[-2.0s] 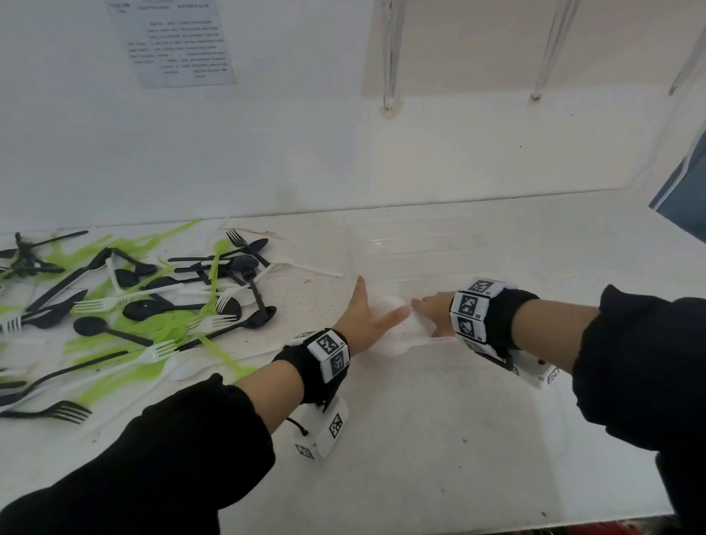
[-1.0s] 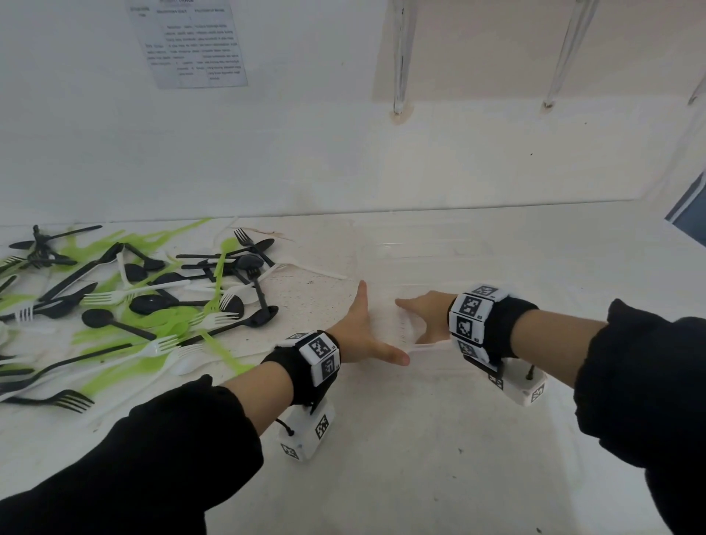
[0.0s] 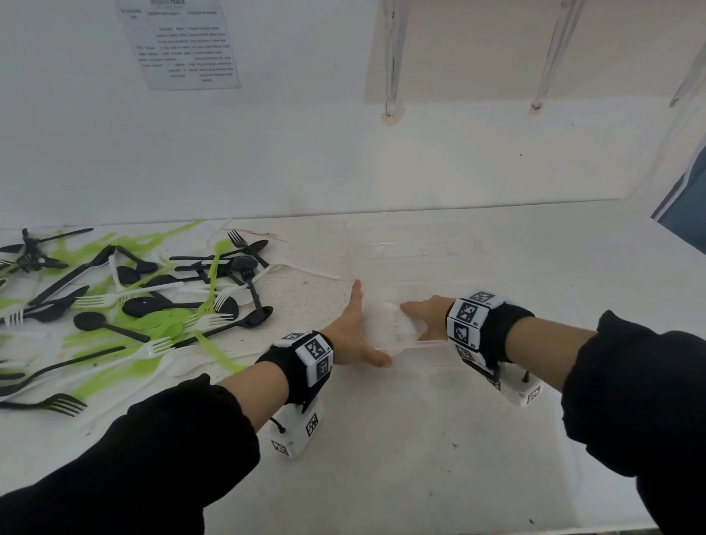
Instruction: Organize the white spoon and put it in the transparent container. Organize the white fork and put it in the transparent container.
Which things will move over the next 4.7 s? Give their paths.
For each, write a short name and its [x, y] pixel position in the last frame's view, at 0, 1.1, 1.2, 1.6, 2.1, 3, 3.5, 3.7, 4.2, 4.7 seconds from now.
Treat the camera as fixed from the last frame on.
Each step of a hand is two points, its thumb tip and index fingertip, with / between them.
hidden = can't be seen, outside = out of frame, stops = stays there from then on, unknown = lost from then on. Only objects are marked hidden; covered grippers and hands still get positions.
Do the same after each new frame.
stack of white plastic spoons: [397, 325] [389, 324] [389, 324] [386, 323] [386, 324] [390, 323] [393, 323] [393, 323] [375, 331] hidden
left hand: [389, 361]/[352, 280] [391, 362]/[352, 280] [391, 362]/[352, 280] [390, 362]/[350, 281] [390, 362]/[350, 280] [389, 364]/[351, 280] [390, 364]/[351, 281] [391, 365]/[352, 281] [331, 349]/[324, 300] [95, 340]/[114, 330]
right hand: [412, 325]/[405, 302] [399, 344]/[385, 291] [398, 344]/[382, 292] [395, 343]/[382, 293] [398, 350]/[378, 292] [404, 338]/[393, 296] [416, 334]/[404, 299] [410, 335]/[404, 297] [340, 274]/[337, 273] [237, 297]/[243, 293]

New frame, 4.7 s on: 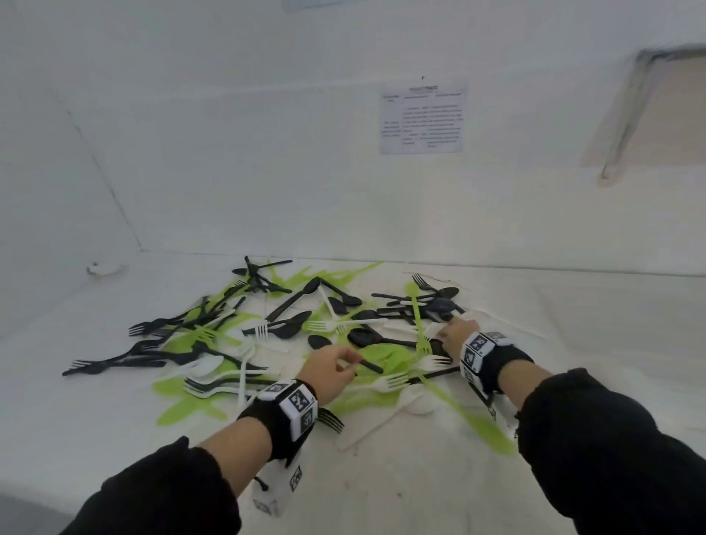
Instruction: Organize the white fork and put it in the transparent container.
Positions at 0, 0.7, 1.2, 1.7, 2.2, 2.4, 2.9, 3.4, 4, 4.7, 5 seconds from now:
white plastic spoon: hidden [450, 303] [488, 291] [414, 314] [371, 302] [357, 288] [240, 342] [240, 340] [269, 297] [227, 305] [235, 301]
bunch of white plastic spoons: [392, 415] [392, 415] [422, 388] [383, 317] [326, 297] [257, 287] [166, 318] [180, 336] [179, 327] [179, 338] [164, 319]
white plastic spoon: [190, 371] [190, 371] [190, 371] [190, 371] [190, 371] [190, 371] [190, 371] [190, 371] [190, 371] [200, 355] hidden
left hand: [351, 365]/[360, 358] [394, 415]/[391, 401] [419, 426]/[416, 410] [402, 324]/[400, 315] [334, 300]/[346, 320] [272, 300]/[272, 315] [192, 336]/[184, 345] [200, 360]/[203, 355] [199, 358]/[202, 346] [201, 358]/[201, 352] [194, 328]/[185, 337]
right hand: [445, 342]/[443, 338] [470, 302]/[464, 301] [476, 265]/[471, 272] [397, 324]/[401, 315] [361, 303]/[362, 310] [353, 292]/[353, 300] [226, 368]/[245, 360] [229, 362]/[240, 356] [266, 309]/[267, 317] [231, 314]/[237, 319] [226, 321]/[244, 319]

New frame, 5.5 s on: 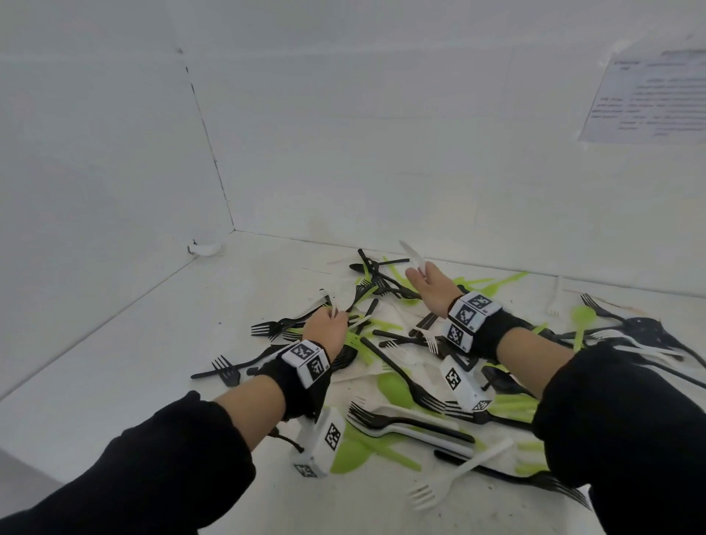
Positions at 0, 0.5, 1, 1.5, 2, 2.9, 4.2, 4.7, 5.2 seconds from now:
white plastic spoon: [417, 263] [373, 300] hidden hidden hidden hidden hidden hidden hidden
bunch of white plastic spoons: [333, 309] [356, 306] [355, 306] [341, 314] [332, 324] [290, 323] [366, 311] [345, 304] [337, 311]
left hand: [342, 311]/[344, 326] [359, 308]/[380, 315] [350, 311]/[372, 320] [333, 305]/[356, 307] [324, 302]/[350, 300] [284, 313]/[296, 303] [364, 293]/[384, 303] [352, 292]/[353, 305] [342, 313]/[348, 309]
right hand: [407, 268]/[413, 283] [365, 297]/[361, 296] [364, 300]/[363, 296] [336, 297]/[342, 297] [327, 302]/[324, 306] [370, 308]/[379, 291] [366, 281]/[369, 279] [406, 277]/[405, 287] [410, 280]/[397, 283]

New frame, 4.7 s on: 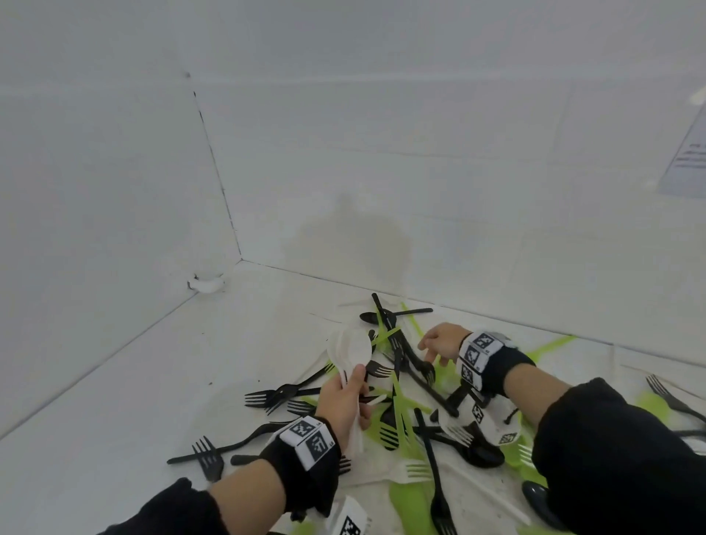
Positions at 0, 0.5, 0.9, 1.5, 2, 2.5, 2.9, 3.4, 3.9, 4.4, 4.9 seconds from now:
bunch of white plastic spoons: [352, 381] [343, 386] [349, 386] [387, 400] [431, 427] [430, 424] [430, 455] [424, 479] [452, 495] outside outside
white plastic spoon: hidden [425, 353] [444, 330] [480, 358] [448, 449] hidden hidden hidden hidden hidden hidden
left hand: [361, 364]/[362, 383] [348, 387]/[356, 384] [356, 395]/[360, 387] [388, 397]/[402, 408] [432, 420]/[446, 417] [422, 419]/[443, 426] [425, 444]/[448, 440] [422, 458]/[459, 461] [452, 466]/[477, 479] outside outside
right hand: [427, 341]/[425, 349] [431, 342]/[416, 342] [445, 344]/[443, 327] [475, 361]/[475, 345] [437, 412]/[448, 406] [436, 424]/[443, 412] [429, 449]/[431, 434] [430, 486]/[423, 459] outside outside outside

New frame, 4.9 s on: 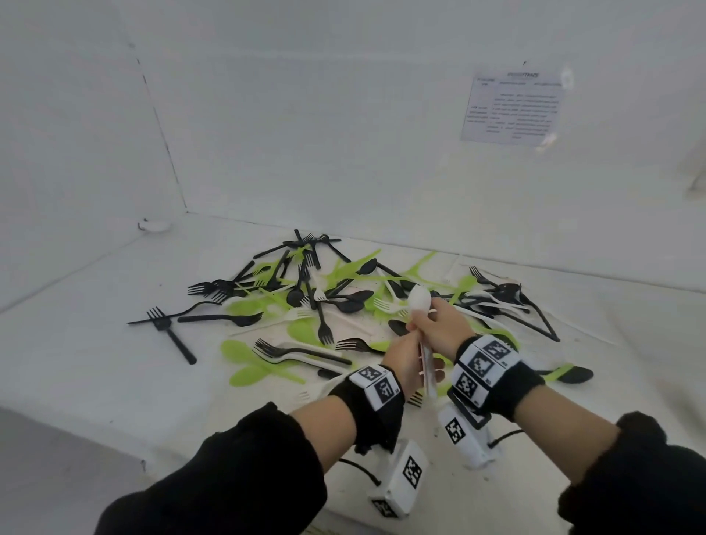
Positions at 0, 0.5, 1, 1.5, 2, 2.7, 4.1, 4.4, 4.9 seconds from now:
bunch of white plastic spoons: [424, 336] [444, 308] [691, 292] outside outside hidden hidden hidden hidden
left hand: [422, 327]/[442, 339] [444, 337]/[463, 344] [608, 346]/[625, 342] outside/[687, 348] outside/[687, 349] outside/[685, 357] outside/[678, 360] outside/[679, 361] outside/[684, 363]
right hand: [410, 311]/[415, 312] [438, 304]/[436, 313] [694, 304]/[680, 309] outside outside outside outside outside outside

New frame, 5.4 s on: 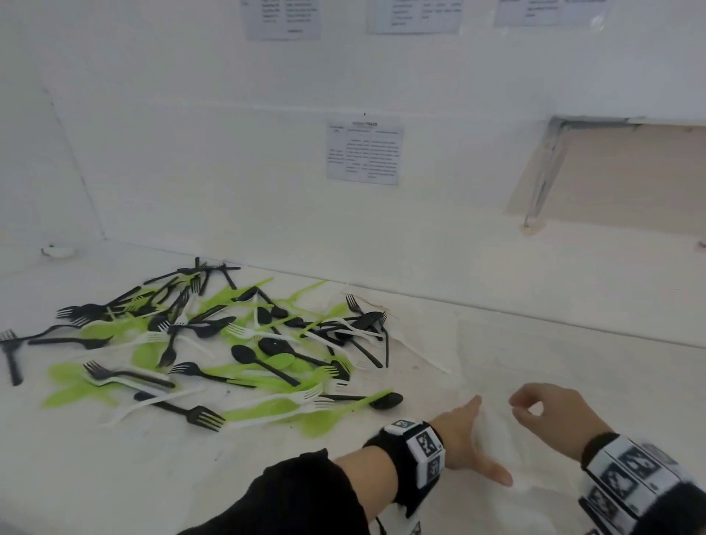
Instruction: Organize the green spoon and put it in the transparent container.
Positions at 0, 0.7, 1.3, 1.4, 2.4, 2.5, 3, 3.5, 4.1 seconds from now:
green plastic spoon: [340, 413] [322, 417] [297, 397] [284, 399] [344, 347] [346, 339] [325, 336] [332, 324] [315, 357]
bunch of green plastic spoons: [270, 370] [270, 370] [273, 377] [275, 376] [273, 349] [274, 341] [290, 368] [294, 360] [278, 339]
left hand: [511, 474]/[474, 388] [252, 349]/[263, 346] [242, 355]/[257, 341] [243, 357]/[253, 353] [250, 346]/[252, 334] [257, 340]/[256, 335] [271, 380]/[270, 372] [280, 356]/[272, 356] [263, 329]/[257, 341]
right hand: [511, 409]/[508, 406] [334, 413]/[329, 395] [301, 395]/[313, 397] [279, 410]/[294, 415] [344, 326]/[345, 324] [344, 320]/[343, 318] [314, 316]/[316, 326] [322, 331]/[320, 337] [315, 362]/[326, 361]

